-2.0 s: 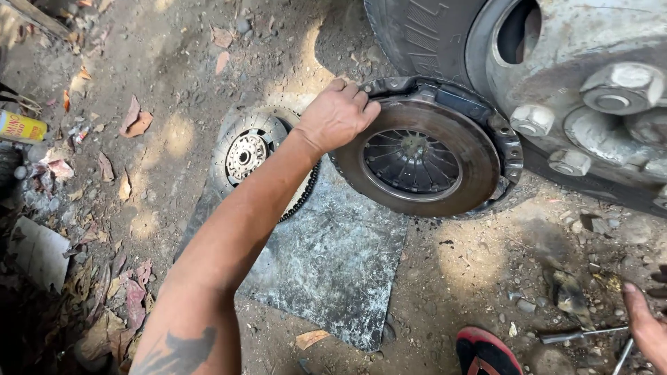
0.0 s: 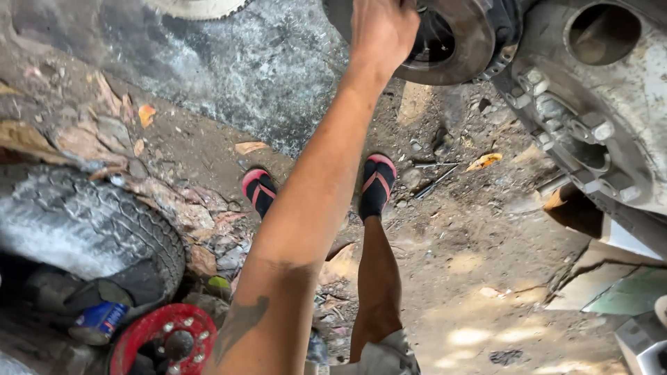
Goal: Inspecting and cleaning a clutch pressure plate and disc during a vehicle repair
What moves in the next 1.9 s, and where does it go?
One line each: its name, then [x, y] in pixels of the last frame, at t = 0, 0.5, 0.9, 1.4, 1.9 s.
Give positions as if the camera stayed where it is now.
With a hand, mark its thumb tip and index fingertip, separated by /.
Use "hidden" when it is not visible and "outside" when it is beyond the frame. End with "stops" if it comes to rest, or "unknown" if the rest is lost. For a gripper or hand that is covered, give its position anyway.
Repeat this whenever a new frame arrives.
clutch pressure plate: [427, 29] [441, 23] [450, 19] [438, 26] [443, 27]

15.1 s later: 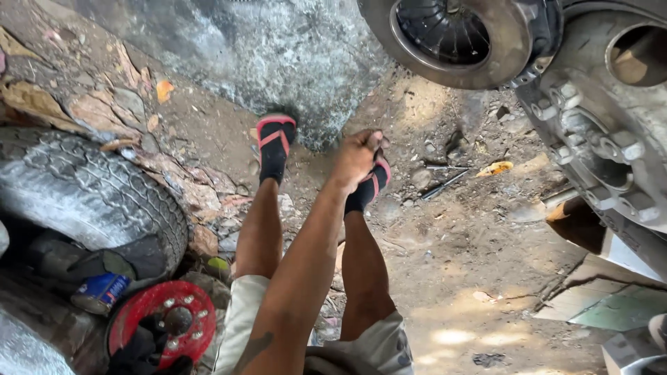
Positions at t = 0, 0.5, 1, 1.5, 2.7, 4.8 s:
clutch pressure plate: [453, 26] [453, 26] [453, 26] [453, 26] [416, 61] [436, 160]
thin metal pick tool: [377, 146] [313, 49] [319, 70] hidden outside [270, 33]
left hand: [380, 128]/[388, 141] [317, 67]/[320, 78] [314, 68]/[314, 61] [310, 19]/[304, 18] outside [265, 38]/[259, 35]

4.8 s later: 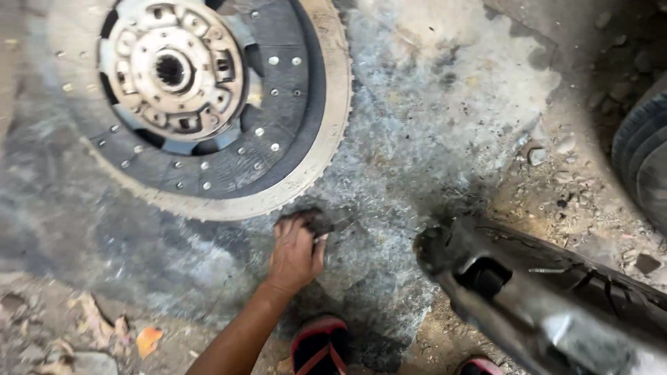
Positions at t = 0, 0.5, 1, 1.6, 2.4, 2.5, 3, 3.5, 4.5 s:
clutch pressure plate: [558, 307] [535, 318] [513, 328] [591, 339] [486, 267] [456, 273] outside [521, 297] [640, 203]
thin metal pick tool: [331, 228] [311, 237] hidden hidden hidden hidden hidden [603, 267] outside
left hand: [326, 235]/[318, 235] [319, 237]/[315, 228] [339, 260]/[331, 236] outside outside outside outside [560, 293]/[540, 287] outside

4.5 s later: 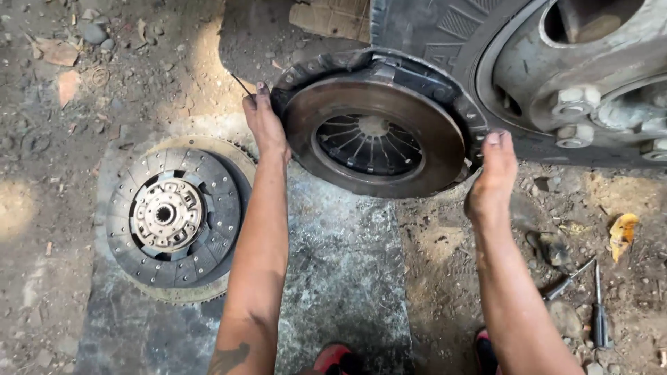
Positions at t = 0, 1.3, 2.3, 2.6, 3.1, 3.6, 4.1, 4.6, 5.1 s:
clutch pressure plate: [377, 127] [361, 144] [366, 108] [366, 94] stops
thin metal pick tool: [244, 87] [258, 71] [243, 100] [252, 78] [417, 122] [502, 219] [533, 233] [538, 218] hidden
yellow leaf: [622, 234] [622, 234] [622, 234] hidden hidden hidden [651, 211] [596, 210] [605, 210]
left hand: [262, 80]/[269, 95] [270, 78]/[275, 82] [254, 98]/[257, 106] [257, 90]/[268, 103] [407, 137]/[404, 147] [492, 229]/[494, 224] [525, 240]/[532, 236] [536, 227]/[538, 225] [575, 222]/[576, 223]
right hand: [495, 133]/[477, 129] [487, 150]/[447, 148] [499, 102]/[495, 90] [555, 33]/[565, 35] [569, 128]/[571, 108] outside [632, 224]/[648, 220] [573, 213]/[570, 212] [589, 216]/[584, 212]

